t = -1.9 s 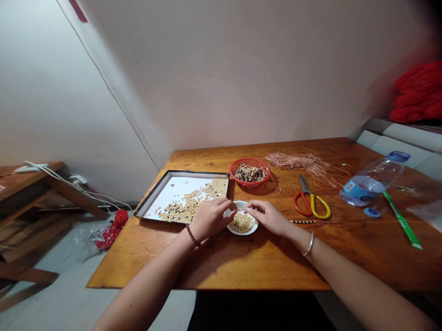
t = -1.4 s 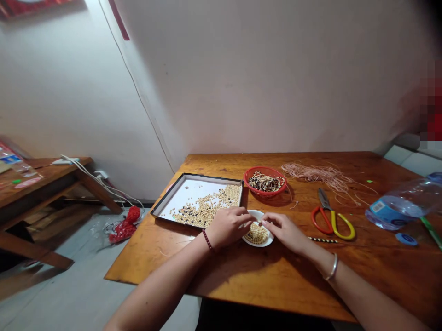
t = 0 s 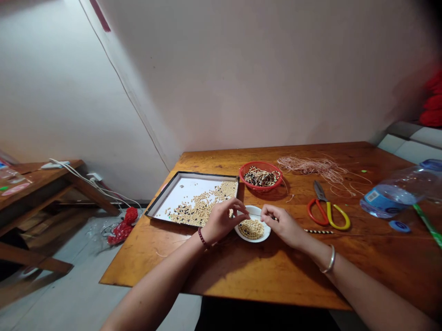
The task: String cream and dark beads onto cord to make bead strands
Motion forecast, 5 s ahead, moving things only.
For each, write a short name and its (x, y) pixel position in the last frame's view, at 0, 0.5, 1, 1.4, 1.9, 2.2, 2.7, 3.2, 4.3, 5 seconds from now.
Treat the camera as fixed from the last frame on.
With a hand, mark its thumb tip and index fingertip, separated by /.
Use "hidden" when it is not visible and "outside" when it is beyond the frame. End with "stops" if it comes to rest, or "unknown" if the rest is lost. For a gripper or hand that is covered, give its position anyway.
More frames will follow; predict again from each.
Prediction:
thin cord being strung with beads: (256, 217) (257, 218) (256, 218) (258, 222) (260, 220) (262, 221) (261, 214) (265, 211) (264, 215) (264, 216)
left hand: (251, 217)/(246, 212) (251, 218)/(247, 213) (252, 219)/(247, 215) (255, 224)/(254, 223) (252, 222)/(254, 222) (250, 220)/(258, 219) (223, 194)/(223, 191) (219, 202)/(227, 196) stops
right hand: (260, 216)/(265, 222) (261, 218)/(265, 223) (260, 218)/(266, 223) (261, 212)/(259, 225) (261, 211)/(258, 222) (268, 205)/(252, 226) (259, 212)/(259, 221) (266, 205)/(262, 213) (261, 211)/(259, 219) (261, 211)/(258, 220)

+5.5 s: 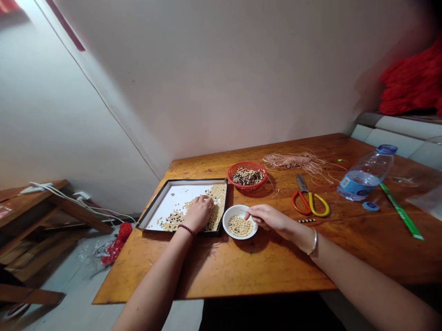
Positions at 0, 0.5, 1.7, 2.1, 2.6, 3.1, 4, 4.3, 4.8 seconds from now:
thin cord being strung with beads: (249, 214) (250, 215) (240, 219) (240, 219) (241, 220) (243, 212) (239, 209) (246, 214) (241, 215)
left hand: (213, 204)/(213, 204) (212, 209)/(211, 208) (238, 221)/(231, 216) (239, 220)/(233, 217) (242, 222)/(238, 221) (232, 211)/(240, 211) (232, 205)/(232, 209) (246, 226)/(245, 226) (238, 216)/(237, 219)
right hand: (246, 211)/(245, 219) (247, 210)/(246, 219) (244, 218)/(245, 225) (244, 219)/(245, 225) (242, 221)/(241, 227) (253, 199)/(243, 214) (246, 205)/(244, 214) (262, 201)/(256, 213) (246, 209)/(245, 220)

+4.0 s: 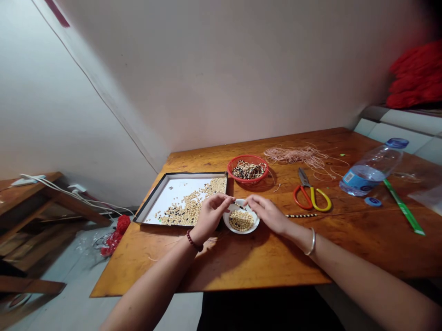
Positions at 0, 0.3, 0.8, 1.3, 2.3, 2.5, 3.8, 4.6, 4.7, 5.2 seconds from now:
thin cord being strung with beads: (240, 204) (248, 208) (242, 210) (238, 208) (245, 215) (245, 214) (242, 210) (245, 211) (246, 208) (253, 217)
left hand: (233, 199)/(233, 203) (247, 221)/(246, 221) (239, 210)/(237, 213) (234, 205)/(234, 205) (248, 218)/(236, 216) (247, 216)/(235, 213) (238, 208)/(236, 207) (243, 213)/(241, 215) (242, 212)/(241, 213) (255, 228)/(258, 228)
right hand: (248, 200)/(245, 208) (265, 196)/(257, 208) (248, 204)/(245, 215) (251, 198)/(251, 204) (246, 207)/(246, 213) (247, 208)/(246, 213) (246, 213)/(246, 210) (247, 209)/(248, 214) (250, 205)/(251, 210) (251, 214)/(250, 211)

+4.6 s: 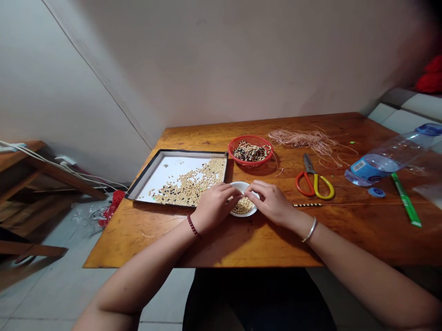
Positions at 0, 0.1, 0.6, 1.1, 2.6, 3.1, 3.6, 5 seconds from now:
thin cord being strung with beads: (244, 194) (246, 191) (253, 201) (248, 195) (264, 178) (266, 175) (254, 181) (251, 174)
left hand: (242, 197)/(239, 198) (241, 195)/(239, 197) (254, 213)/(257, 213) (242, 196)/(242, 197) (264, 183)/(259, 186) (257, 185)/(261, 183) (256, 182)/(251, 180) (244, 180)/(251, 176)
right hand: (247, 193)/(247, 197) (251, 188)/(250, 193) (251, 198)/(250, 195) (248, 192)/(250, 201) (264, 172)/(267, 176) (271, 163)/(272, 171) (261, 179)/(258, 181) (260, 177)/(259, 176)

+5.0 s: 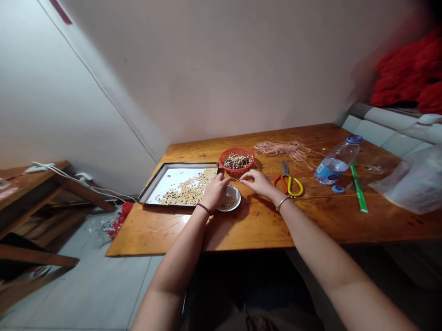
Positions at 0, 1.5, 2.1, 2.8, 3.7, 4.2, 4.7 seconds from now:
left hand: (228, 184)/(234, 181) (230, 182)/(232, 182) (229, 180)/(231, 178) (228, 178)/(230, 177) (236, 182)/(236, 183) (260, 197)/(259, 196) (285, 193)/(284, 192)
right hand: (241, 181)/(240, 181) (261, 180)/(257, 182) (250, 182)/(248, 182) (271, 185)/(268, 185) (240, 272)/(236, 268) (356, 246)/(342, 250) (342, 184)/(328, 197)

